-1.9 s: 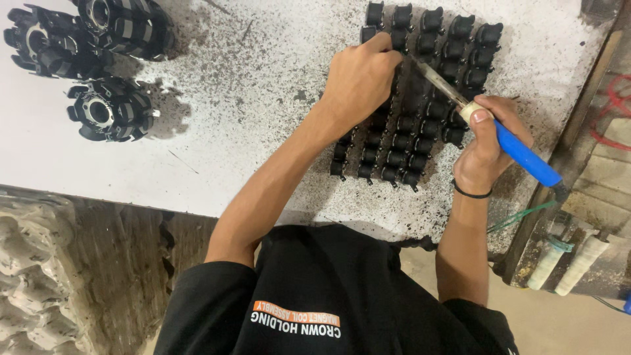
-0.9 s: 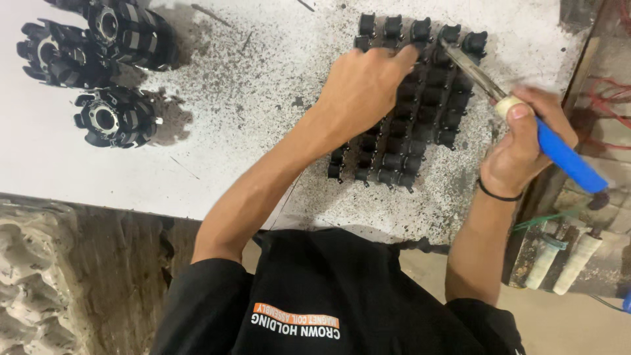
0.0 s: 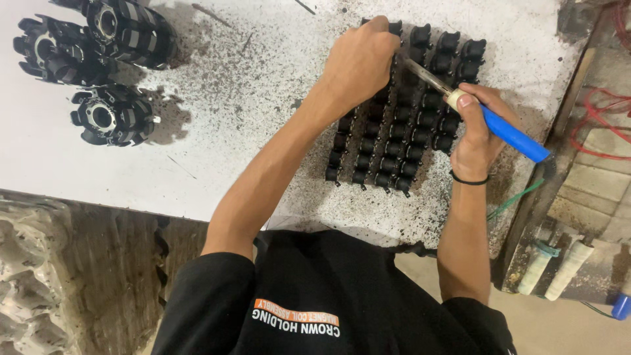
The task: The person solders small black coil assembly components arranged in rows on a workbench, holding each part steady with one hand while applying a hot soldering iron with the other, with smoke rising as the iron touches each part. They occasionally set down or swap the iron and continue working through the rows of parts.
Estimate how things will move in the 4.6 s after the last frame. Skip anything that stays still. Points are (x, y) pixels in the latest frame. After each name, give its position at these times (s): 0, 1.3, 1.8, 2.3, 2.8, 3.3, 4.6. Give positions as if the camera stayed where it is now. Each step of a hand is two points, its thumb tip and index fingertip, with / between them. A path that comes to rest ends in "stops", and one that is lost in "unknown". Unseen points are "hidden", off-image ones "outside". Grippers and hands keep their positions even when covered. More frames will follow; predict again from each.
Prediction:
blue-handled soldering iron: (469, 105) (472, 105) (473, 104) (481, 107) (482, 84) stops
right hand: (467, 100)/(466, 90) (472, 98)/(471, 87) (469, 98)/(469, 87) (483, 99)/(487, 88) (478, 73)/(479, 63) stops

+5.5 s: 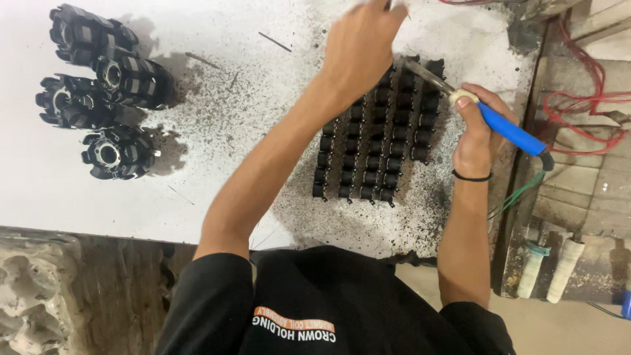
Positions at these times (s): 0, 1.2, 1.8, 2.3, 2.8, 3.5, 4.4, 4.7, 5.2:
blue-handled soldering iron: (472, 106) (470, 104) (465, 103) (464, 124) (462, 120) (463, 121) (462, 121) (481, 125) (456, 143)
left hand: (390, 21)/(403, 10) (384, 60)/(386, 61) (384, 56)/(385, 58) (376, 77)/(383, 71) (376, 76)/(384, 74) (376, 77)/(382, 74) (380, 75)/(383, 73) (380, 76)/(380, 67) (375, 97)/(380, 95)
right hand: (463, 100)/(468, 89) (464, 94)/(464, 86) (458, 97)/(461, 86) (456, 120)/(460, 108) (456, 114)/(459, 104) (459, 113)/(458, 105) (457, 115)/(460, 106) (480, 118)/(484, 110) (451, 138)/(454, 127)

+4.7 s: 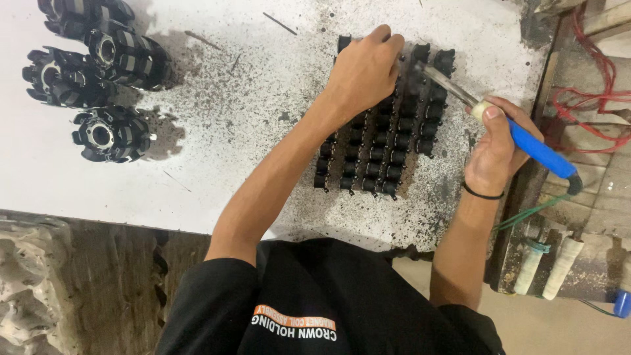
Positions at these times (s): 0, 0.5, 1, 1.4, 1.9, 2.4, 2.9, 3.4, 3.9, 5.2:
blue-handled soldering iron: (492, 117) (465, 135) (467, 133) (467, 134) (463, 133) (462, 157) (465, 151) (469, 146) (466, 150) (461, 165)
left hand: (389, 64)/(389, 54) (382, 86)/(388, 84) (381, 87)/(381, 89) (380, 88)/(387, 87) (384, 85)/(389, 82) (377, 109)/(389, 98) (379, 106)/(385, 105) (384, 113)/(384, 111) (380, 106)/(383, 105) (378, 132)/(379, 129)
right hand: (491, 111)/(495, 103) (459, 130)/(463, 120) (466, 126)/(465, 117) (467, 129)/(467, 119) (463, 129)/(466, 117) (460, 155)/(473, 145) (466, 146)/(468, 138) (470, 140)/(470, 132) (468, 143)/(480, 135) (464, 158)/(465, 149)

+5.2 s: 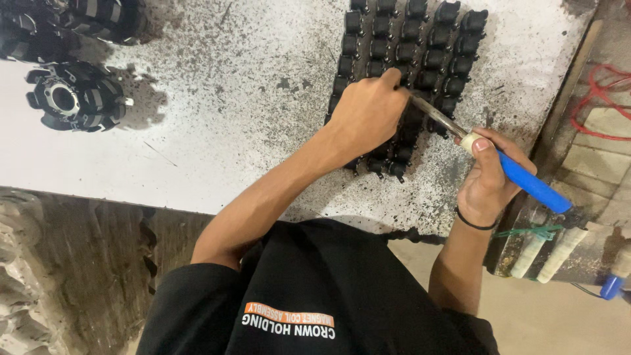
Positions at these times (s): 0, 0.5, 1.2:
left hand: (390, 106)/(392, 103) (388, 100)/(396, 96) (394, 96)/(401, 85)
right hand: (486, 142)/(487, 132) (485, 147)/(494, 139) (474, 149)/(480, 138)

